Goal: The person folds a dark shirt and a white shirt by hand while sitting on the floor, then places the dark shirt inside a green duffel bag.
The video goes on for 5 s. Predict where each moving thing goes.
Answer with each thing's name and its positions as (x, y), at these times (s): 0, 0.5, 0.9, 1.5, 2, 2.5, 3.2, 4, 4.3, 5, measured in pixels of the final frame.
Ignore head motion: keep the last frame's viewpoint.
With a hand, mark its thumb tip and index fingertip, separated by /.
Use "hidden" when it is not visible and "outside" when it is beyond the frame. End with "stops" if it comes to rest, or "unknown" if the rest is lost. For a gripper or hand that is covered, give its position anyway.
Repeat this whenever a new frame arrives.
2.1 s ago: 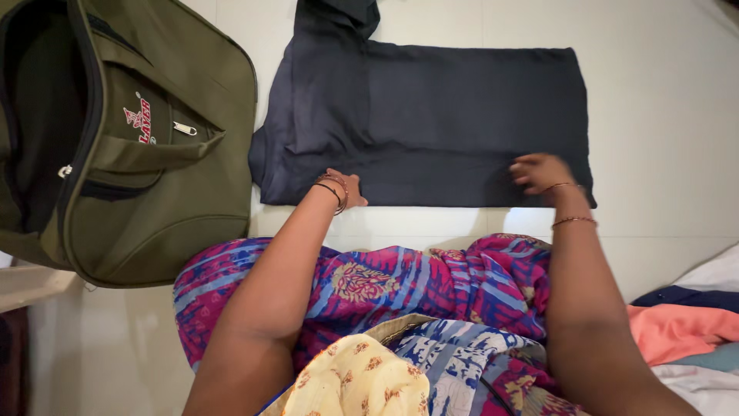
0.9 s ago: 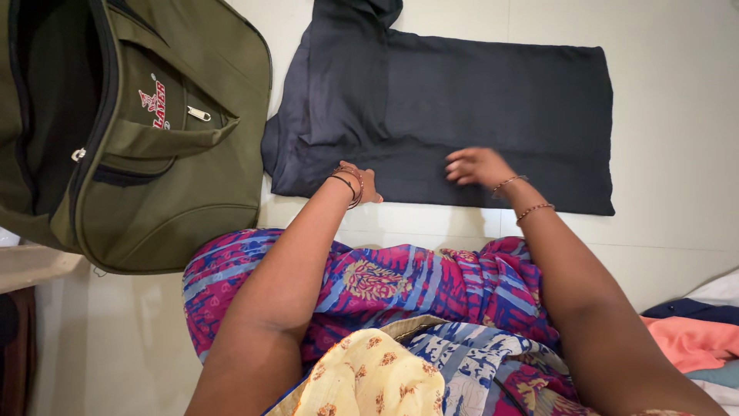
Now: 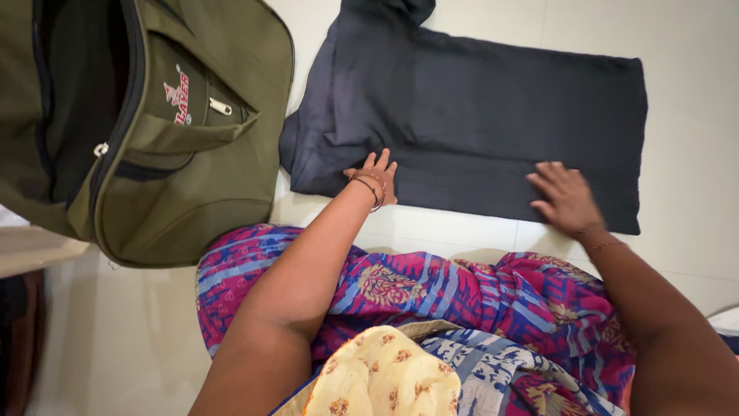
dark navy long-sleeved shirt: (465, 124) (469, 134) (465, 139) (465, 134) (473, 136) (462, 144) (463, 137) (475, 140) stops
left hand: (394, 201)/(394, 164) (392, 178)/(386, 168) (390, 194)/(382, 185) (405, 193)/(393, 163) (418, 195)/(393, 166) (414, 208)/(398, 167) (397, 207)/(385, 186) (392, 213)/(380, 177) (394, 212)/(381, 174) (366, 177)/(358, 151)
right hand: (533, 204)/(532, 175) (499, 209)/(494, 191) (510, 213)/(501, 200) (434, 103)/(436, 97) (436, 25)/(435, 6) outside (599, 187)/(606, 182) (580, 162)/(572, 135) (612, 146)/(607, 142) (608, 196)/(615, 195)

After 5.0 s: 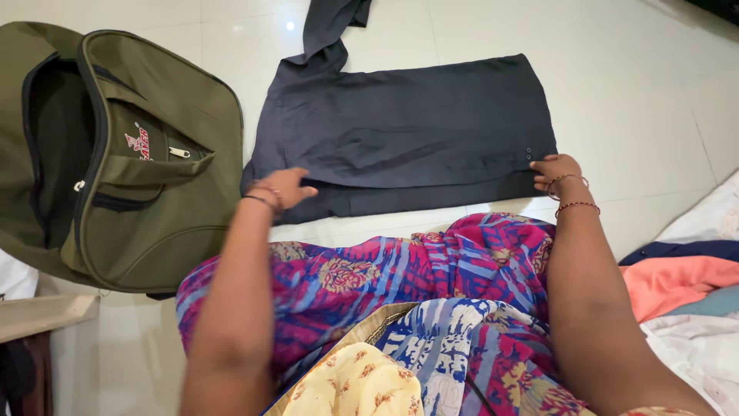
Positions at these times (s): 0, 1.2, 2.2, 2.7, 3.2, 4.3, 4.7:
dark navy long-sleeved shirt: (402, 141) (402, 141) (395, 137) (396, 135) (388, 132) (391, 122) (387, 121)
left hand: (311, 191)/(302, 171) (290, 201)/(296, 201) (273, 199)/(277, 199) (274, 202)/(269, 198) (252, 192)/(252, 189) (249, 190)/(249, 190) (247, 176)/(249, 180)
right hand: (533, 162)/(540, 159) (543, 153)/(563, 143) (545, 162)/(558, 143) (534, 158)/(554, 149) (513, 168)/(532, 133) (543, 152)/(547, 137) (534, 140)/(547, 129)

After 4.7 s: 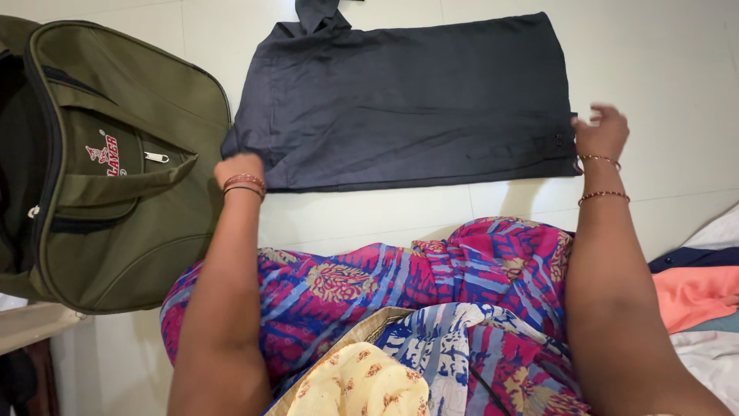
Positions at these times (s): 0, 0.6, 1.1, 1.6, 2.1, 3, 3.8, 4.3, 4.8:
left hand: (247, 166)/(250, 170) (357, 163)/(344, 135) (336, 147)/(312, 121) (374, 161)/(366, 131) (375, 162)/(367, 131) (373, 164)/(366, 134) (318, 158)/(306, 136) (392, 158)/(383, 126) (394, 158)/(387, 128)
right hand: (569, 128)/(586, 115) (489, 137)/(497, 114) (489, 137)/(496, 115) (454, 140)/(461, 113) (494, 126)/(512, 97) (425, 152)/(428, 120) (429, 148)/(432, 117) stops

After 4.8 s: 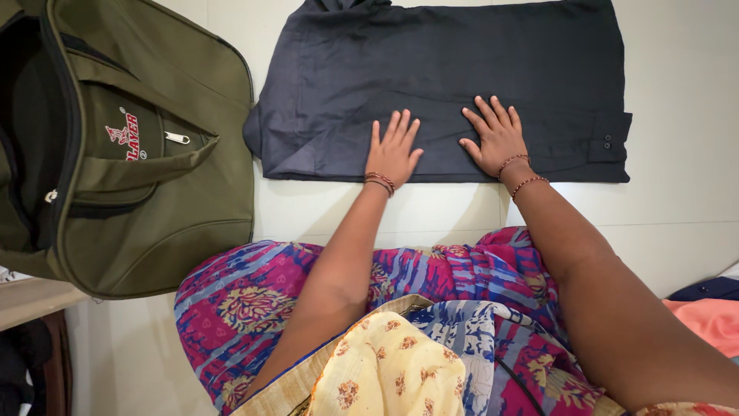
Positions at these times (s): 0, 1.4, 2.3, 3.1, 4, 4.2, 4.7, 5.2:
dark navy long-sleeved shirt: (440, 94) (440, 94) (440, 94) (440, 94) (440, 94) (440, 94) (439, 152) (432, 146)
left hand: (421, 150)/(416, 119) (415, 149)/(411, 116) (417, 172)/(410, 137) (375, 227)/(366, 203) (402, 203)/(394, 177) (405, 203)/(395, 176) (410, 206)/(400, 176) (403, 197)/(393, 168)
right hand: (461, 141)/(466, 110) (426, 159)/(427, 122) (520, 136)/(542, 104) (520, 214)/(515, 182) (502, 125)/(502, 115) (438, 57)/(430, 66) outside (391, 71)/(388, 63)

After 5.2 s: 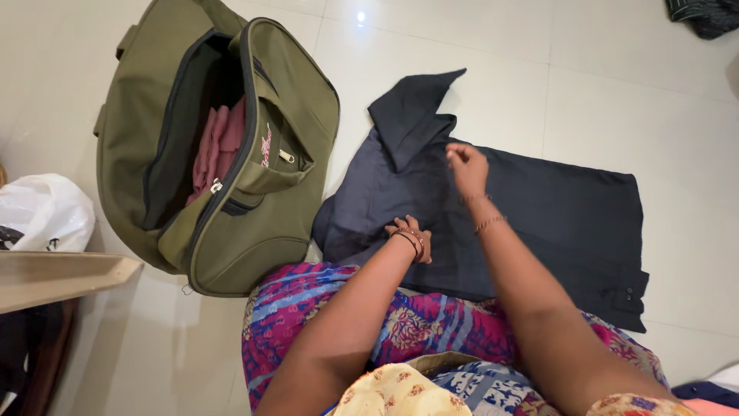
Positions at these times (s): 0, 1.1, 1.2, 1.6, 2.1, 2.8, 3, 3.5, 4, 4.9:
dark navy long-sleeved shirt: (479, 225) (472, 223) (470, 218) (470, 230) (467, 232) (458, 224) (456, 227) (453, 241) (454, 241) (440, 241)
left hand: (429, 262)/(423, 233) (413, 159)/(420, 172) (435, 193)/(432, 199) (424, 172)/(412, 181) (437, 343)/(425, 323) (432, 290)/(415, 269) (434, 265)/(413, 256) (407, 261)/(406, 257) (406, 217)/(416, 210) (404, 221)/(397, 214)
right hand: (448, 153)/(447, 146) (444, 264)/(425, 250) (445, 288)/(433, 278) (486, 268)/(486, 256) (480, 294)/(477, 279) (557, 232)/(558, 224) (554, 215)/(569, 200) (567, 210)/(558, 199) (562, 254)/(568, 233) (594, 269)/(602, 265)

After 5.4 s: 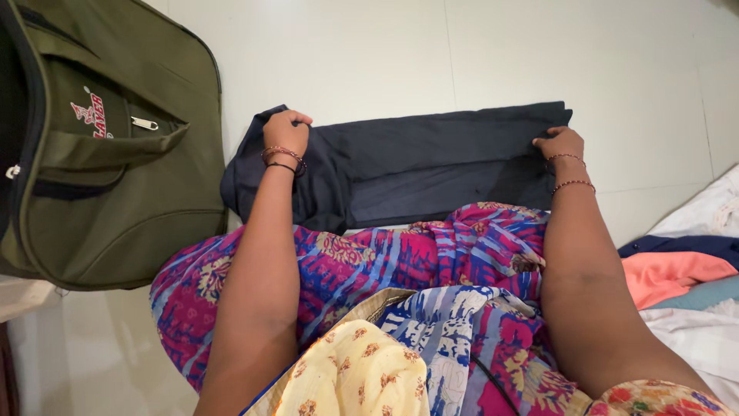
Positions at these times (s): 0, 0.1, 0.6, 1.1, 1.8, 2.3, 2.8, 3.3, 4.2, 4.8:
dark navy long-sleeved shirt: (398, 171) (401, 172) (404, 172) (416, 171) (425, 158) (419, 157) (423, 155) (420, 155) (433, 158) (433, 158)
left hand: (306, 123)/(311, 117) (299, 121)/(299, 125) (275, 163)/(269, 161) (279, 134)/(268, 132) (266, 87)/(247, 65) (383, 150)/(385, 145) (373, 148)/(375, 143) (376, 156)/(374, 149) (295, 111)/(271, 94) (306, 117)/(265, 105)
right hand: (534, 142)/(550, 133) (533, 147)/(550, 132) (547, 154)/(570, 136) (463, 179)/(475, 130) (481, 167)/(486, 116) (584, 143)/(586, 148) (568, 144)/(578, 141) (564, 129)/(583, 116) (474, 156)/(499, 110) (472, 161)/(498, 114)

